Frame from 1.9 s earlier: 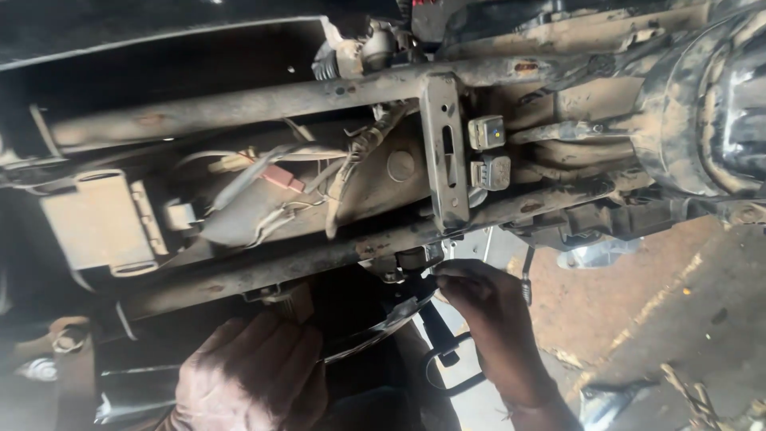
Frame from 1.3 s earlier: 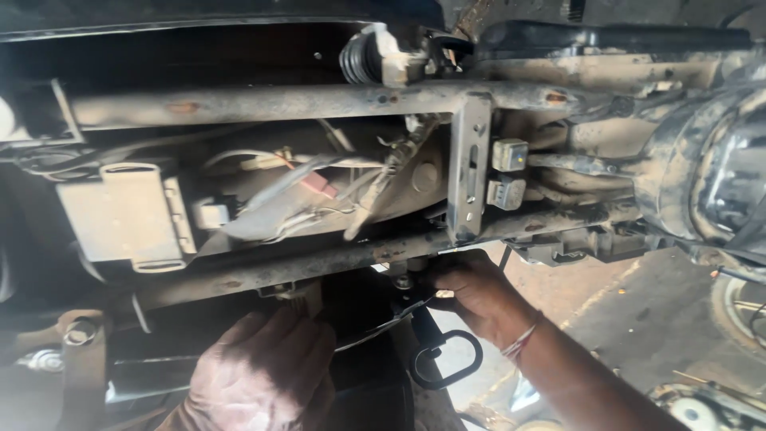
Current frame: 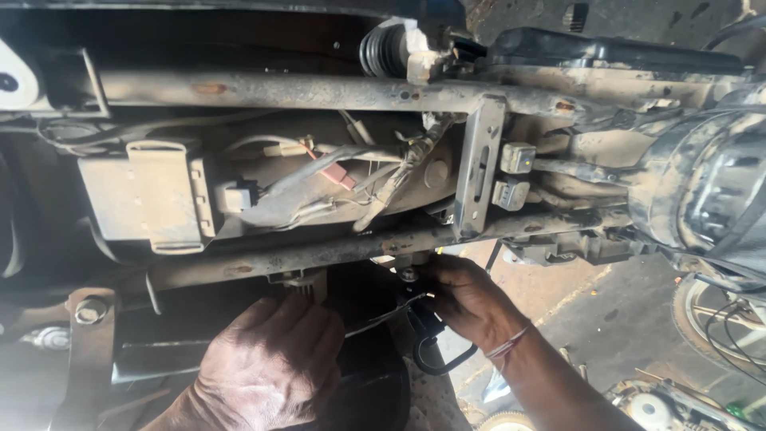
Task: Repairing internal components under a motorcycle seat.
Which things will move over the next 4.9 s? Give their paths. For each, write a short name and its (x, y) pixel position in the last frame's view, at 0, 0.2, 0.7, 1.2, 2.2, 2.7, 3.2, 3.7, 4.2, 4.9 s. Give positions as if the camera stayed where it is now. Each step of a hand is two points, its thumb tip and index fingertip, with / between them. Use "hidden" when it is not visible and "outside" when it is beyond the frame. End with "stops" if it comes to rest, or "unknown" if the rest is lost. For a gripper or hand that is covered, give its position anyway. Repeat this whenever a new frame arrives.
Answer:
black motorcycle rear side panel: (323, 341) (326, 345) (311, 351) (319, 353) (303, 356) (307, 350) (301, 347) (305, 347) (302, 351) (296, 353)
left hand: (324, 365)/(324, 323) (333, 367)/(330, 325) (434, 355)/(427, 300) (455, 368)/(434, 312) (431, 364)/(412, 356) (434, 361)/(412, 352) (427, 363)/(409, 352) (444, 371)/(419, 349) (439, 366)/(420, 348) (430, 365)/(418, 344)
right hand: (426, 265)/(413, 259) (429, 270)/(414, 260) (423, 271)/(413, 262) (429, 271)/(418, 264) (422, 275)/(414, 270) (415, 272)/(410, 257) (419, 270)/(411, 261) (423, 269)/(413, 263) (415, 276)/(406, 266) (421, 289)/(403, 282)

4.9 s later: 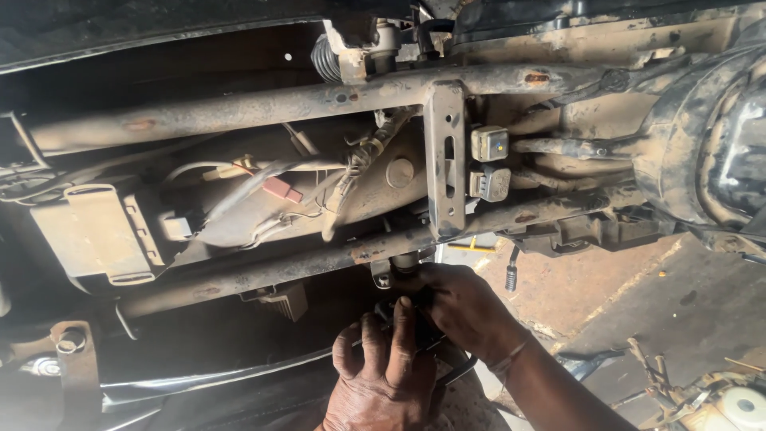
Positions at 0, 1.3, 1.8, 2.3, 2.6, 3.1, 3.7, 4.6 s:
black motorcycle rear side panel: (287, 363) hidden hidden hidden (299, 342) (302, 357) stops

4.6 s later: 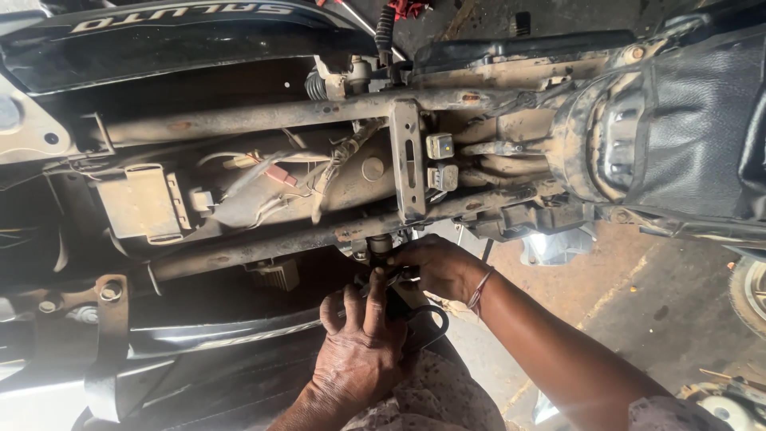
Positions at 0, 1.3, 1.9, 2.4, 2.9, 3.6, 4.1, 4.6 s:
left hand: (408, 356)/(393, 322) (405, 359)/(394, 328) (409, 360)/(391, 327) (405, 347)/(396, 317) (394, 341)/(389, 294) (402, 357)/(387, 312) (396, 360)/(385, 327) (389, 357)/(376, 343)

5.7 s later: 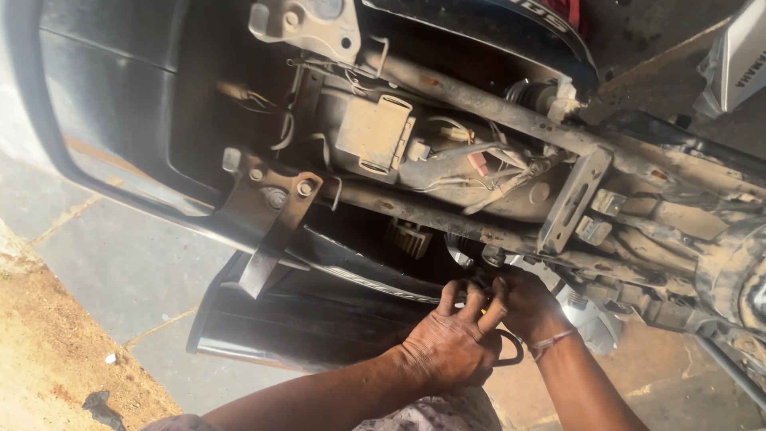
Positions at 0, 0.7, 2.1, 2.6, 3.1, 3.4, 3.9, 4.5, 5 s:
right hand: (489, 285)/(477, 281) (487, 283)/(478, 279) (501, 170)/(493, 169) (459, 159)/(454, 160) (476, 212)/(472, 214) (488, 285)/(479, 283) (485, 272)/(479, 263) (485, 272)/(482, 269) (484, 272)/(488, 264)

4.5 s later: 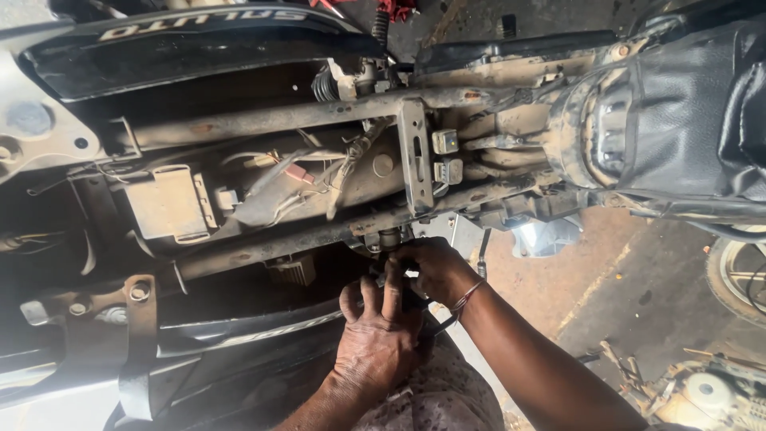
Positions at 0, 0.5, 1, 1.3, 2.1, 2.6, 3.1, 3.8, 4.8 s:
black motorcycle rear side panel: (299, 324) (297, 324) (294, 324) (295, 325) (293, 325) (298, 323) (302, 323) (332, 327) (323, 345)
small metal washer: hidden hidden hidden hidden hidden hidden hidden (423, 243) (544, 340)
left hand: (427, 341)/(412, 298) (428, 340)/(411, 304) (428, 345)/(410, 312) (430, 345)/(414, 307) (430, 340)/(423, 288) (434, 338)/(419, 293) (439, 338)/(421, 294) (443, 335)/(427, 294) (446, 352)/(433, 322)
right hand: (397, 252)/(394, 251) (395, 253)/(396, 243) (398, 252)/(394, 243) (397, 252)/(394, 242) (410, 245)/(403, 240) (407, 247)/(401, 240) (409, 245)/(404, 241) (433, 245)/(424, 235) (552, 357)/(553, 322)

